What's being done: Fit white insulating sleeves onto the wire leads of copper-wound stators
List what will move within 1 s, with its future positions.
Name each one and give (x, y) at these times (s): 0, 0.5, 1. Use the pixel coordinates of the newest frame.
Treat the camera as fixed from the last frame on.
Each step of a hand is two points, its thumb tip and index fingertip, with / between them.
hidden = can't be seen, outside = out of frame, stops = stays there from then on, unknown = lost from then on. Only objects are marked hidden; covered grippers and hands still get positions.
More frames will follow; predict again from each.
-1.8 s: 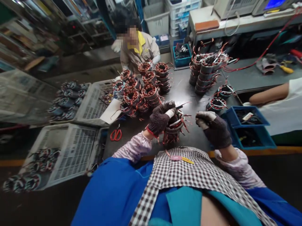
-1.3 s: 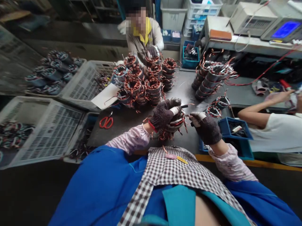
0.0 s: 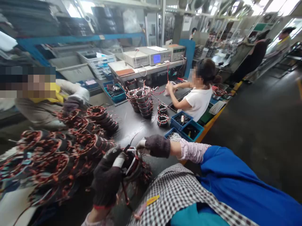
right hand: (140, 152)/(139, 150) (134, 153)/(140, 152) (129, 154)/(125, 147)

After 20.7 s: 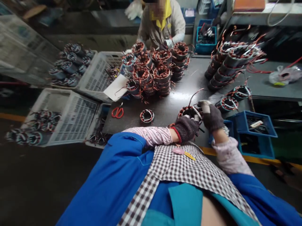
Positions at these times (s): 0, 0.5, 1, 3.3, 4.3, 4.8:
copper-wound stator: (190, 117) (187, 116) (160, 115) hidden (160, 115) (160, 115)
left hand: (195, 128)/(195, 120) (190, 130)/(189, 125) (164, 121)/(163, 117) (188, 113)/(186, 107) (190, 131)/(187, 127) (191, 130)/(188, 130)
right hand: (201, 104)/(197, 105) (210, 113)/(201, 112) (189, 119)/(195, 112) (185, 116)/(184, 114) unknown

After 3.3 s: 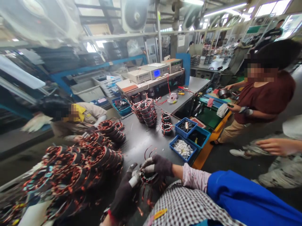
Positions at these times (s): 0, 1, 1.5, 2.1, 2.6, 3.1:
copper-wound stator: (149, 175) (153, 171) (151, 169) (130, 168) (132, 171) (132, 171)
left hand: (140, 171)/(139, 164) (162, 176)/(158, 175) (162, 174)/(162, 177) (139, 167)/(137, 165) (157, 184)/(154, 175) (154, 181)/(152, 171)

